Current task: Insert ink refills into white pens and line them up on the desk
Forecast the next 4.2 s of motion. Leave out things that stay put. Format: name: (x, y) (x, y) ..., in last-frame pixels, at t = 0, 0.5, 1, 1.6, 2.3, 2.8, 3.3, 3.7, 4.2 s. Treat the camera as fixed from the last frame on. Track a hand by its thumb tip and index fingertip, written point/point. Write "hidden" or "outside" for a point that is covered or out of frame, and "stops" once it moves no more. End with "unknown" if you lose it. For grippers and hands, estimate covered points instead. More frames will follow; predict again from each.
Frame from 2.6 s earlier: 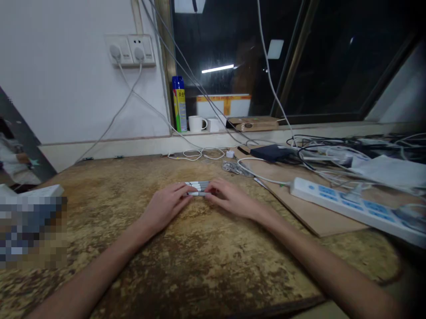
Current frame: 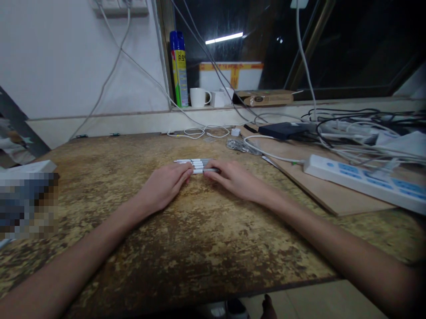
white pen with grey grip: (198, 171) (199, 172) (198, 172) (199, 173) (199, 171) (196, 171) (187, 166) stops
grey pen grip section: (209, 170) (213, 170) (211, 169) (212, 168) (214, 166) (214, 167) (221, 154) (225, 156) (218, 164)
left hand: (193, 173)/(193, 179) (194, 174)/(195, 183) (195, 174)/(197, 181) (196, 175)/(203, 173) (195, 174)/(204, 171) (199, 173)/(206, 171) (192, 168)/(197, 165) stops
right hand: (205, 174)/(205, 178) (204, 174)/(203, 175) (203, 173)/(203, 173) (205, 171)/(203, 174) (205, 172)/(203, 169) (206, 170)/(204, 169) (214, 158)/(212, 156) (218, 159)/(215, 160) (213, 159)/(214, 169)

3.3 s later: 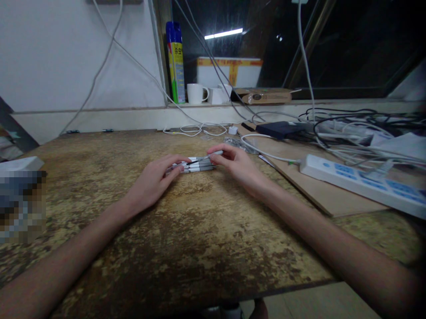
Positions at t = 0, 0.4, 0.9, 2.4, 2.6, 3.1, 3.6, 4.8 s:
white pen with grey grip: (180, 165) (181, 164) (179, 165) (166, 165) stops
grey pen grip section: (216, 153) (220, 155) (213, 163) (222, 159) (222, 159) (220, 162) stops
left hand: (185, 167)/(191, 164) (185, 167)/(192, 164) (186, 168)/(192, 161) (171, 168)/(175, 165) stops
right hand: (209, 157)/(207, 155) (213, 158)/(210, 160) (207, 158)/(209, 169) (212, 160)/(212, 165) stops

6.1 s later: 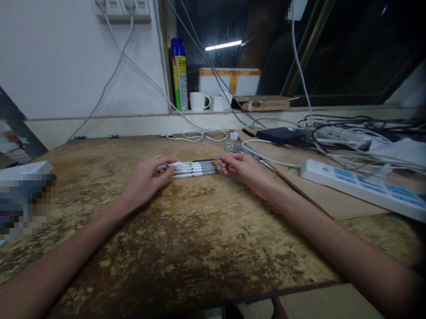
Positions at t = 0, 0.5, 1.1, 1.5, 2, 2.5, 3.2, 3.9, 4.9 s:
white pen with grey grip: (172, 165) (172, 164) (172, 165) (172, 164) (175, 166) (177, 167) (179, 167) (184, 170) (181, 170)
thin black ink refill: (201, 160) (201, 159) (201, 160) (201, 161) (205, 162) (208, 160) (209, 159) (202, 166) (201, 166)
left hand: (176, 167)/(181, 164) (173, 168)/(181, 162) (173, 168)/(180, 163) (174, 168)/(180, 163) (175, 169)/(182, 164) (179, 171)/(185, 166) (180, 171)/(186, 166) (186, 174)/(191, 169) (183, 173)/(189, 169)
right hand: (219, 154)/(217, 165) (218, 157)/(217, 165) (217, 160)/(217, 165) (217, 160)/(218, 166) (222, 153)/(221, 166) (222, 152)/(223, 169) (223, 151)/(225, 166) (210, 163)/(212, 170) (216, 161)/(212, 165)

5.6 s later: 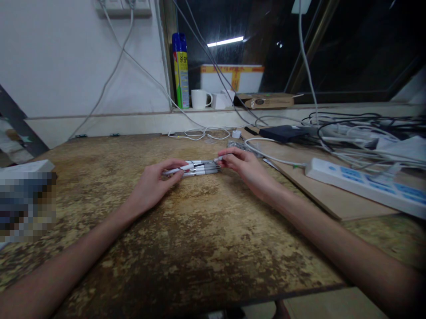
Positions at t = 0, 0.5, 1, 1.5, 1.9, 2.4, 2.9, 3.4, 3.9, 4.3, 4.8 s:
white pen with grey grip: (182, 168) (185, 171) (192, 173) (193, 172) (193, 172) (192, 171) (193, 173) (193, 172) (193, 171) (186, 175) (222, 156)
grey pen grip section: (220, 159) (217, 161) (212, 167) (208, 170) (209, 170) (207, 170) (207, 171) (206, 170) (209, 171) (179, 196) (215, 174)
left hand: (184, 171)/(190, 167) (188, 174)/(194, 169) (191, 177)/(199, 172) (190, 177)/(196, 172) (191, 176)/(196, 171) (191, 177)/(197, 171) (192, 177)/(197, 172) (193, 177)/(198, 171) (192, 175)/(191, 165) (193, 170)/(198, 165) (172, 159)/(179, 162)
right hand: (222, 157)/(219, 156) (213, 164)/(209, 162) (206, 169)/(204, 168) (209, 165)/(204, 170) (211, 163)/(205, 169) (209, 166)/(204, 168) (211, 167)/(205, 167) (209, 165)/(203, 168) (210, 166)/(202, 170) (193, 156)/(191, 161) (235, 119)/(225, 139)

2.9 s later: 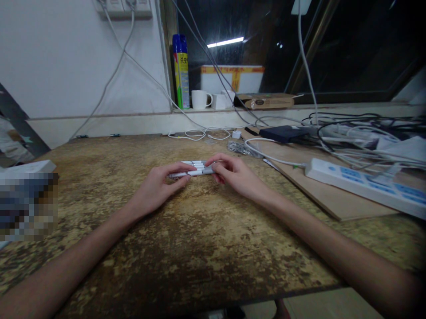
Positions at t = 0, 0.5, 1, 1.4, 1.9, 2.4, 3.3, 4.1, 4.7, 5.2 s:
white pen with grey grip: (194, 173) (193, 172) (193, 171) (186, 175) (222, 156) (229, 153) (232, 149) (230, 150) (193, 174) (201, 192)
grey pen grip section: (208, 171) (206, 170) (209, 171) (179, 196) (215, 173) (218, 168) (220, 165) (222, 169) hidden hidden
left hand: (192, 177)/(198, 172) (193, 177)/(198, 171) (193, 175)/(191, 165) (193, 170)/(198, 165) (172, 159)/(179, 163) (171, 161)/(178, 164) (172, 162)/(179, 165) (175, 164)/(182, 167) (191, 176)/(194, 173) (189, 196)/(190, 196)
right hand: (211, 167)/(205, 167) (209, 165)/(203, 168) (211, 167)/(202, 171) (193, 157)/(191, 161) (235, 120)/(225, 139) (246, 121)/(239, 134) (248, 120)/(241, 128) (242, 119)/(240, 134) (194, 177)/(194, 174) (216, 194)/(214, 194)

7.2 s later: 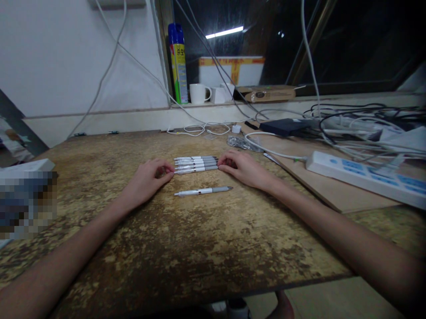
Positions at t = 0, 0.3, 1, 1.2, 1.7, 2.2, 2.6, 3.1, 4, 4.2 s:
white pen with grey grip: (196, 170) (195, 166) (199, 156) (203, 159) (201, 161) (202, 161) (200, 163) (200, 166) stops
left hand: (175, 174)/(174, 174) (172, 166)/(172, 168) (195, 158)/(195, 158) (197, 158)/(198, 161) (192, 169)/(190, 174) (194, 164)/(189, 181) (194, 165)/(195, 170) (196, 170)/(197, 169) stops
right hand: (220, 167)/(219, 168) (218, 164)/(215, 163) (217, 161)/(216, 167) (216, 165)/(215, 167) (217, 171)/(215, 171) (223, 166)/(215, 169) (214, 167)/(213, 166) (210, 170)/(207, 169) stops

